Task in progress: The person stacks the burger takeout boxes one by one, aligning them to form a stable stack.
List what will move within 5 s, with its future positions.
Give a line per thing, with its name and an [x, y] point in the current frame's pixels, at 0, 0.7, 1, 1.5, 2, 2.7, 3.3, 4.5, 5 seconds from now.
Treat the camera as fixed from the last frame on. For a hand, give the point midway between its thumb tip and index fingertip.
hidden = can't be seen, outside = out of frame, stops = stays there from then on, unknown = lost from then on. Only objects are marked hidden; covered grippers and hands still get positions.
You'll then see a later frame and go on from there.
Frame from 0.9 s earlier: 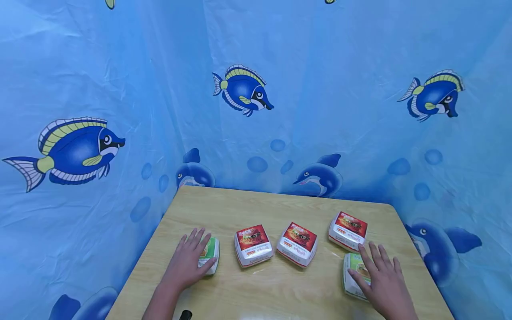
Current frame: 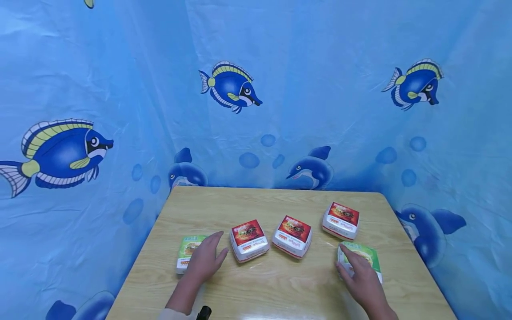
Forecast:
red and white burger box: [249, 240] [250, 239] [250, 239] [249, 239] [251, 239] [253, 239] [256, 241] hidden [261, 241]
red and white burger box: [292, 236] [292, 236] [292, 236] [292, 236] [291, 235] [290, 233] [298, 240] [304, 241] [305, 235]
left hand: [229, 242] [247, 243] [245, 239] [242, 236] [248, 240] [249, 240] [252, 241] unknown
right hand: [342, 254] [322, 242] [320, 241] [315, 235] [300, 237] [296, 235] [310, 244] [320, 246] [322, 240]

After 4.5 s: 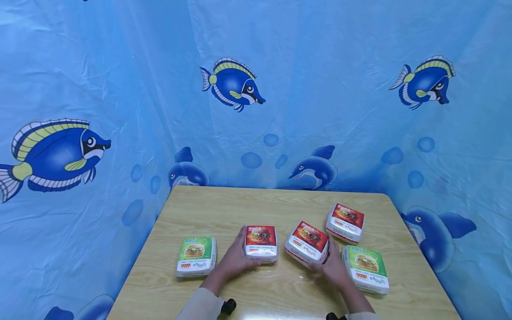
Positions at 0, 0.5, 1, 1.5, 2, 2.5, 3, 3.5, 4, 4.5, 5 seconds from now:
red and white burger box: hidden [264, 243] [268, 245] [272, 247] [277, 252] [276, 254] stops
red and white burger box: [307, 244] [308, 238] [300, 237] [290, 235] [282, 235] [280, 234] stops
right hand: [323, 249] [326, 243] [317, 239] [307, 237] [299, 235] [298, 234] [296, 234] stops

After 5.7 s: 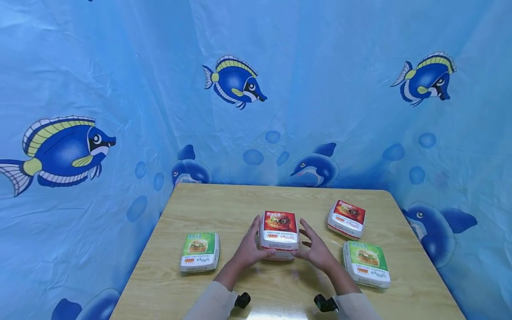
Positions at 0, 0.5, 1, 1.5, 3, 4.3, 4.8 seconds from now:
green and white burger box: [366, 264] [366, 264] [366, 264] [365, 261] [348, 258] [340, 257] [338, 256]
right hand: [300, 234] [328, 236] [377, 255] [380, 264] [364, 265] [350, 262] [348, 259]

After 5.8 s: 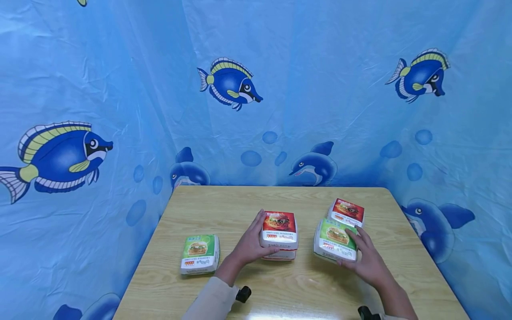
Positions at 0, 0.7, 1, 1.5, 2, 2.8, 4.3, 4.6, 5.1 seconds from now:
red and white burger box: [279, 230] [280, 230] [279, 230] [278, 232] [278, 237] [279, 242] stops
green and white burger box: [335, 243] [332, 222] [326, 215] [304, 213] [295, 215] [282, 217] stops
right hand: [345, 245] [343, 226] [337, 218] [313, 216] unknown

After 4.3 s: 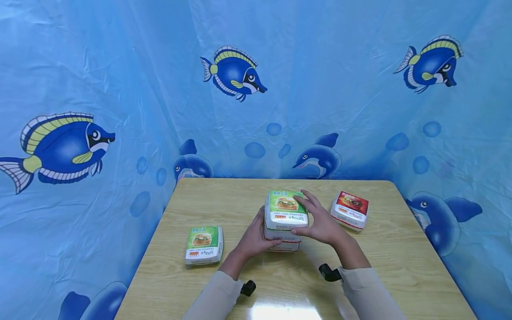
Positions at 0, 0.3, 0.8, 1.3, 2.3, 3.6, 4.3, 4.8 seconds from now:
right hand: [296, 213] [297, 213] [302, 209] [300, 211] [306, 218] stops

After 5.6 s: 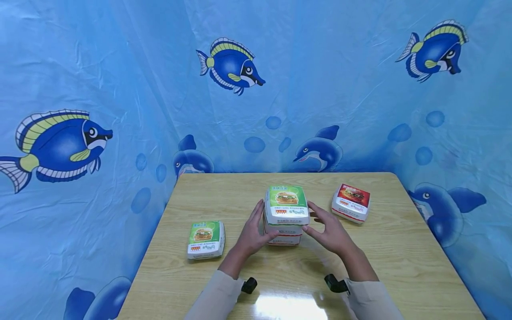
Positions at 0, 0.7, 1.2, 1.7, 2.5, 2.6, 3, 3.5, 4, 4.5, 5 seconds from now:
right hand: [308, 214] [313, 217] [309, 216] [306, 214] [306, 214] [307, 215] [307, 216] [306, 213] [307, 213] [308, 214] [321, 220]

